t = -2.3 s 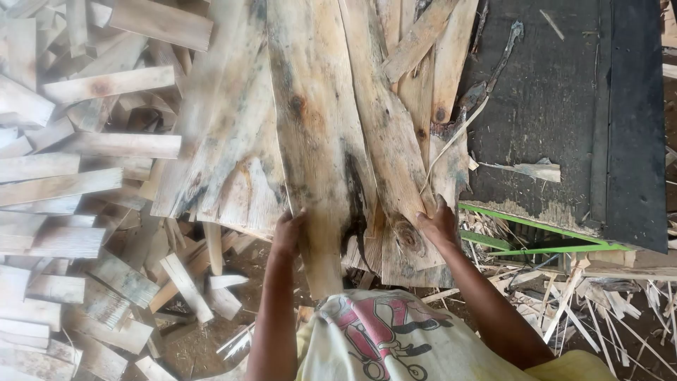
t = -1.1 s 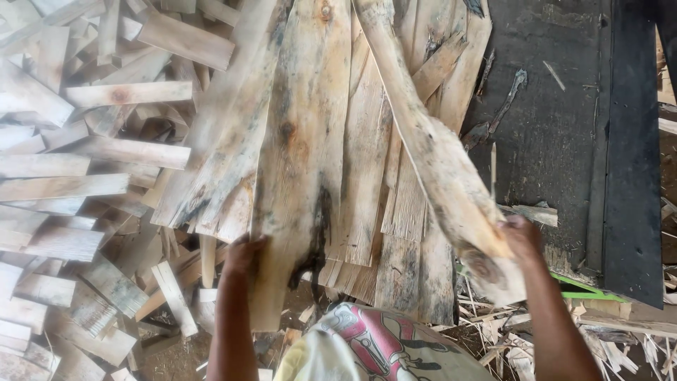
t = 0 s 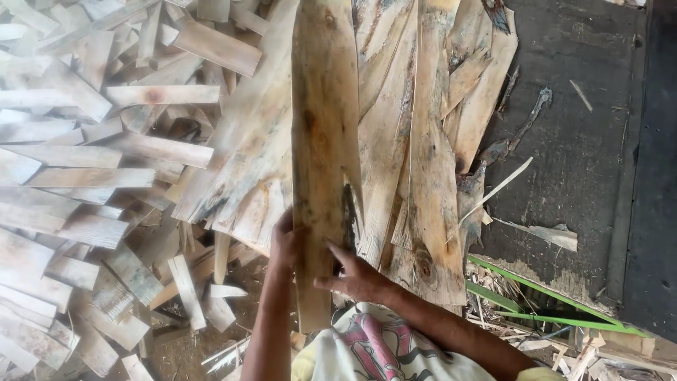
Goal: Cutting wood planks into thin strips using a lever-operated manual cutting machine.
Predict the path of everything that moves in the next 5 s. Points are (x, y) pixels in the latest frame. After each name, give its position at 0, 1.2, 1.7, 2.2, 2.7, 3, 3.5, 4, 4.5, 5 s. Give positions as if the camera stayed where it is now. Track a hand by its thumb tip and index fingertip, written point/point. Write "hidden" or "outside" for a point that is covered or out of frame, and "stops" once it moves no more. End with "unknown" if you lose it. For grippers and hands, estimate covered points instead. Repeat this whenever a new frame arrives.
wide stained wood plank: (326, 148) (389, 164) (409, 143) (562, 152) (557, 191) (575, 188) (629, 209) (619, 192) (592, 181) (539, 189)
left hand: (305, 231)/(304, 203) (342, 185)/(341, 178) (384, 174)/(389, 164) (616, 222)/(614, 180) (467, 293)/(482, 285) (508, 301)/(498, 278) (556, 318)/(556, 301) (551, 290)/(552, 299) (540, 285)/(534, 279) (497, 268)/(490, 264)
right hand: (320, 279)/(329, 237) (425, 283)/(433, 263) (392, 333)/(420, 293) (468, 312)/(459, 308) (492, 306)/(485, 300) (617, 369)/(592, 355) outside outside (644, 352)/(650, 341) outside

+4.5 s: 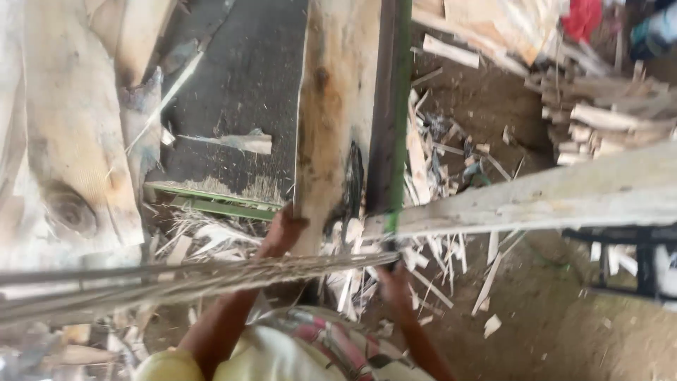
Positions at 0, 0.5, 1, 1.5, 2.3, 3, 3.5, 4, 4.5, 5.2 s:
wide stained wood plank: (336, 106) (299, 122) (307, 130) (323, 142) (315, 126) (382, 114) (367, 123) (369, 141) (369, 129) (372, 125)
green cutter lever with blade: (394, 116) (397, 133) (412, 156) (430, 160) (430, 160) (430, 160) (430, 160) (431, 129) (426, 128) (419, 131)
left hand: (306, 219)/(304, 214) (268, 212)/(267, 209) (257, 220)/(254, 219) (258, 223)/(258, 223) (252, 227)/(255, 231) (304, 141)/(315, 140) (333, 175)/(329, 150) (336, 174)/(336, 147) (333, 162)/(336, 139) (337, 159)/(341, 136)
right hand: (375, 259)/(386, 246) (382, 272)/(386, 269) (400, 258)/(391, 245) (338, 233)/(327, 220) (318, 248)/(311, 236) (346, 246)/(341, 216) (331, 304)/(336, 270) (391, 272)/(396, 252) (389, 271)/(406, 248) (380, 275)/(399, 252)

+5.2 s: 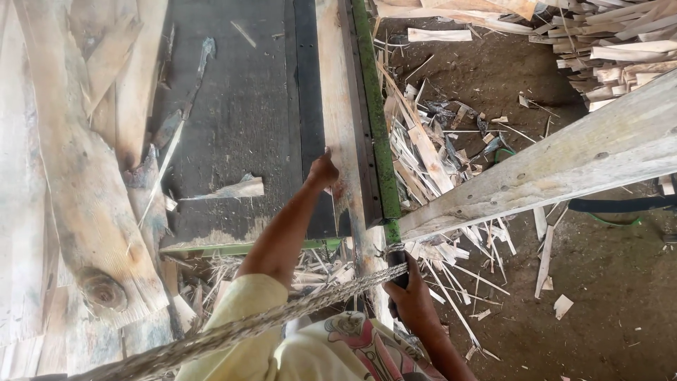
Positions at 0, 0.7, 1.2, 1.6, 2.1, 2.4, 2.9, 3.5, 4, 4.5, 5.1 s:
wide stained wood plank: (344, 132) (342, 134) (344, 130) (345, 137) (346, 135) (329, 122) (372, 250) (380, 153) (401, 154) (442, 148) (257, 79)
green cutter lever with blade: (378, 132) (376, 133) (375, 137) (377, 141) (383, 137) (362, 136) (370, 141) (380, 151) stops
narrow pale wood strip: hidden hidden hidden hidden hidden hidden (327, 125) (292, 121) (241, 122) (232, 133) (182, 162)
left hand: (328, 172)/(326, 147) (331, 171)/(324, 147) (332, 166)/(328, 141) (333, 168)/(328, 141) (334, 165)/(326, 139) (329, 167)/(321, 139) (328, 163)/(323, 150) (304, 185)/(304, 181) (275, 191)/(267, 183) (264, 207)/(256, 196) (220, 235)/(215, 216)
right hand: (387, 284)/(403, 253) (389, 282)/(402, 253) (390, 282)/(400, 257) (391, 281)/(407, 253) (404, 282)/(416, 252) (382, 282)/(389, 256) (395, 273)/(402, 249) (383, 276)/(377, 277) (407, 270)/(412, 264) (452, 256)/(470, 247) (297, 129)/(327, 98)

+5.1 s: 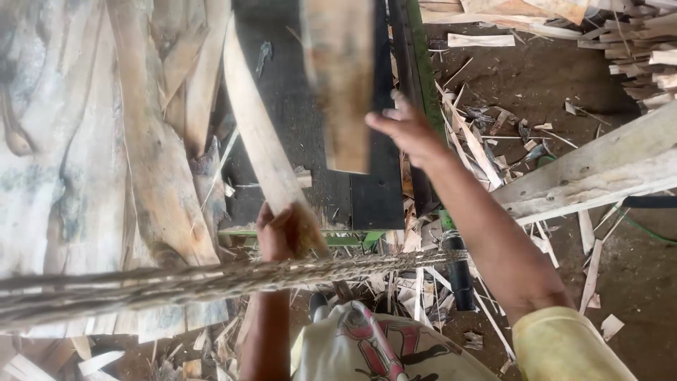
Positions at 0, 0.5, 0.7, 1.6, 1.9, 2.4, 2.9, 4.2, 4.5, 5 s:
wide stained wood plank: (338, 74) (259, 114) stops
green cutter lever with blade: (425, 101) (425, 101) (425, 101) (479, 149) (463, 147) (461, 147) (428, 157) (430, 157) stops
narrow pale wood strip: (264, 143) (240, 120) (260, 125) (246, 148) (256, 165) (265, 172) (258, 164) (293, 188) (245, 180) (252, 153)
left hand: (289, 210)/(285, 194) (304, 184)/(291, 172) (323, 179)/(305, 162) (298, 166)/(298, 169) (336, 171)/(333, 174) (348, 174)/(346, 177) (349, 162)/(342, 161) (282, 205)/(287, 205) (264, 184)/(259, 184) (258, 159)/(251, 155)
right hand: (369, 118)/(395, 94) (480, 222)/(469, 224) (447, 252)/(435, 247) (460, 258)/(457, 235) (450, 263)/(453, 247) (453, 247)/(457, 240) (422, 258)/(430, 245) (436, 270)/(439, 254) (448, 265)/(448, 264) (440, 262)/(450, 244)

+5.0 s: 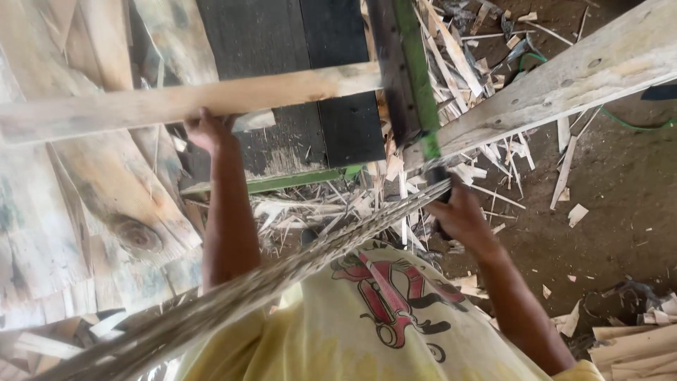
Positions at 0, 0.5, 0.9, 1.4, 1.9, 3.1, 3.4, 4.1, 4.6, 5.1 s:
wide stained wood plank: (180, 42) (180, 42) (180, 42) (180, 42) (180, 42) (192, 38) (245, 81) (258, 73) (299, 73) (301, 76)
green cutter lever with blade: (415, 85) (382, 91) (384, 49) stops
narrow pale wood strip: (190, 103) (191, 112) (151, 121) (252, 165) outside (18, 191) stops
left hand: (199, 109)/(190, 105) (193, 116)/(187, 117) (176, 125)/(176, 118) (289, 196)/(284, 189) (143, 165)/(97, 161) (287, 190)/(279, 180) (306, 225)/(297, 212) (290, 123)/(288, 105) (338, 122)/(323, 101) (293, 117)/(287, 100)
right hand: (425, 202)/(433, 181) (395, 203)/(406, 188) (472, 189)/(435, 194) (353, 240)/(347, 226) (268, 229)/(262, 210) (336, 195)/(331, 189) (343, 194)/(336, 191) (340, 254)/(344, 209) (349, 247)/(342, 230) (356, 223)/(368, 191)

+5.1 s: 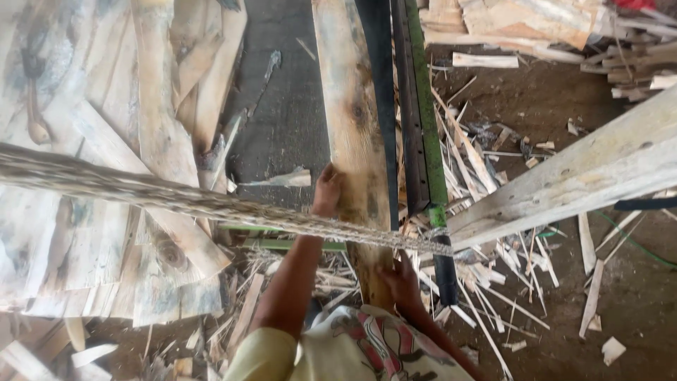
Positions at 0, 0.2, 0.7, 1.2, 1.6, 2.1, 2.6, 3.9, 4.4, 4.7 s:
wide stained wood plank: (354, 143) (362, 150) (369, 152) (373, 150) (377, 142) (368, 133) (367, 142) (346, 110) (349, 100) (358, 130)
green cutter lever with blade: (423, 127) (423, 127) (423, 127) (423, 127) (427, 143) (414, 142) (408, 149) (410, 135) (414, 134) (419, 137)
left hand: (340, 175)/(338, 162) (341, 206)/(348, 209) (363, 220)/(360, 216) (354, 233)/(353, 217) (368, 207)/(352, 189) (357, 185)/(347, 168) (360, 179)/(350, 166) (366, 218)/(340, 186) (331, 186)/(325, 175) (332, 199)/(333, 193)
right hand: (378, 273)/(393, 247) (383, 268)/(387, 256) (382, 269)/(386, 259) (424, 263)/(412, 263) (423, 266)/(435, 243) (419, 262)/(431, 237) (415, 259)/(426, 238) (409, 266)/(417, 252) stops

